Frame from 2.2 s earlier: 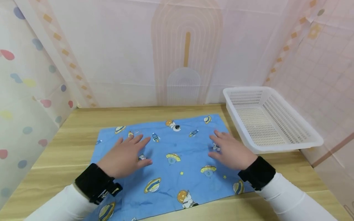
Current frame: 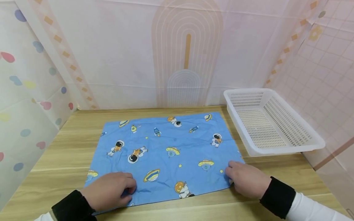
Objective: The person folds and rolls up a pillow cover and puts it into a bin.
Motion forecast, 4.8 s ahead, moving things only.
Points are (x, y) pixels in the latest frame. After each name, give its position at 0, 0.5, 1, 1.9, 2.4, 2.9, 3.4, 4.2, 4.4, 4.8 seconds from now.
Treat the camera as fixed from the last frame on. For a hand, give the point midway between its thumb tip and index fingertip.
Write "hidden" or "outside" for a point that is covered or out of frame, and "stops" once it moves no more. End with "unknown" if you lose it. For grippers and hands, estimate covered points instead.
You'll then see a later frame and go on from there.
blue space-print pillow cover: (166, 157) (166, 156) (166, 155) (166, 153) (165, 152) (165, 156) (166, 157) (166, 153) (166, 152) (167, 149)
left hand: (125, 197) (122, 197) (115, 191) (112, 186) (108, 187) (105, 191) (103, 191) (99, 177) (99, 173) (99, 166)
right hand: (222, 179) (222, 178) (223, 176) (220, 180) (221, 175) (225, 180) (229, 179) (229, 167) (229, 164) (229, 155)

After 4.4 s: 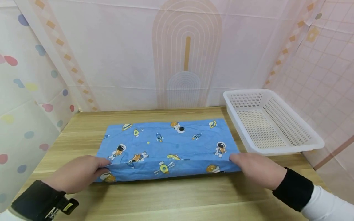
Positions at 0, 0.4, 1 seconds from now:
left hand: (101, 173) (100, 165) (93, 172)
right hand: (229, 164) (230, 155) (232, 162)

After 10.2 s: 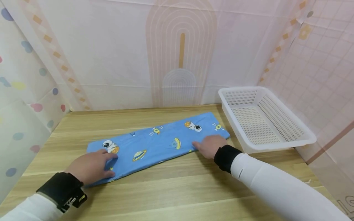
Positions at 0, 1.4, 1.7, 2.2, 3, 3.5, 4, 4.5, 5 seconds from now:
blue space-print pillow cover: (158, 145) (163, 149) (163, 149) (164, 148) (164, 148) (165, 147) (166, 146) stops
left hand: (109, 166) (118, 163) (107, 158) (106, 159) (106, 160) (107, 160) (109, 154) stops
right hand: (192, 147) (190, 144) (157, 160) (105, 204) (106, 206) (114, 195) (114, 185) (118, 186) (125, 182)

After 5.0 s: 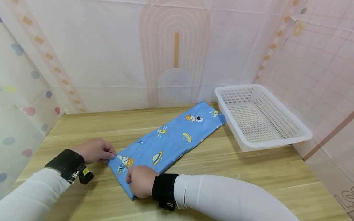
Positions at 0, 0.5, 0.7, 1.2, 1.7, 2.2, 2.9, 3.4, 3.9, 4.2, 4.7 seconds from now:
left hand: (107, 157) (108, 157) (108, 158) (108, 157) (107, 162) (107, 162) (115, 152) (117, 149) (119, 151) (119, 151) (118, 156)
right hand: (122, 184) (125, 188) (125, 188) (121, 197) (122, 196) (123, 193) (123, 188) (132, 171) (133, 175) (135, 177) (134, 183)

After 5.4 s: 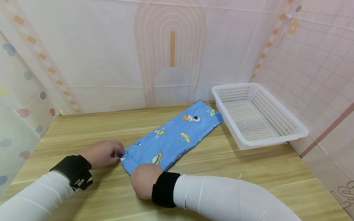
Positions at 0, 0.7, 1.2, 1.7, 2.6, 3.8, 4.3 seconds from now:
left hand: (114, 157) (119, 151) (123, 144) (128, 145) (128, 152) (124, 153) (127, 150)
right hand: (133, 184) (136, 181) (140, 173) (144, 164) (142, 180) (147, 177) (153, 176)

